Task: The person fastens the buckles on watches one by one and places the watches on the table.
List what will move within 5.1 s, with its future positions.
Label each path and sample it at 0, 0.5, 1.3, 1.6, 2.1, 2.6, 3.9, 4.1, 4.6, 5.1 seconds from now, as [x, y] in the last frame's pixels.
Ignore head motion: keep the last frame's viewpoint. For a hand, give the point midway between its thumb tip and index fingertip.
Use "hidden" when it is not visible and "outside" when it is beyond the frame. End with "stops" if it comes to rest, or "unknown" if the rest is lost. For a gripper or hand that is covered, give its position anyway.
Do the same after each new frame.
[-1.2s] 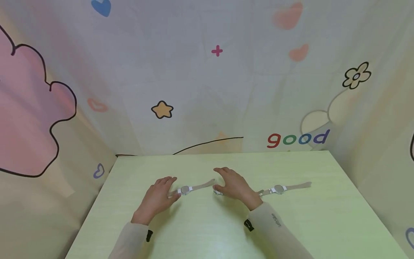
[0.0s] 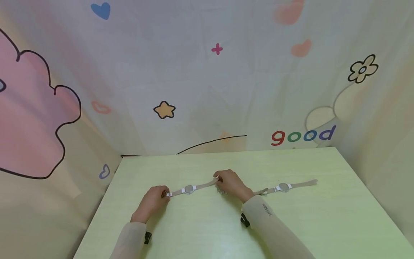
white strap wristwatch: [189, 189] [190, 189] [193, 185] [194, 182] [198, 182] [206, 179] [212, 184] [213, 186] [215, 187] [217, 184]
left hand: [175, 192] [175, 188] [179, 180] [179, 176] [184, 171] [190, 167] [204, 164] [206, 164] [211, 165] [215, 165]
right hand: [217, 177] [218, 176] [221, 173] [222, 172] [225, 167] [230, 160] [224, 164] [225, 166] [223, 167] [222, 169]

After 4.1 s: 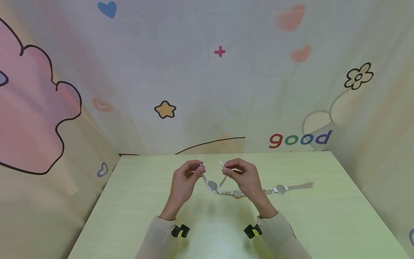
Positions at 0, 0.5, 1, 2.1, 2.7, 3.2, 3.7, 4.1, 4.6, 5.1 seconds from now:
left hand: [206, 164] [210, 165] [215, 165] [217, 167] [216, 167] [215, 165] [214, 166] [215, 166] [218, 165] [218, 165]

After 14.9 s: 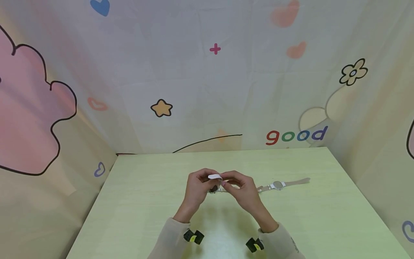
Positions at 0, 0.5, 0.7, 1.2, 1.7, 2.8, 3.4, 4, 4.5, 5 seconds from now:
right hand: [222, 176] [224, 176] [224, 175] [225, 172] [225, 175] [228, 168] [230, 172] [229, 172] stops

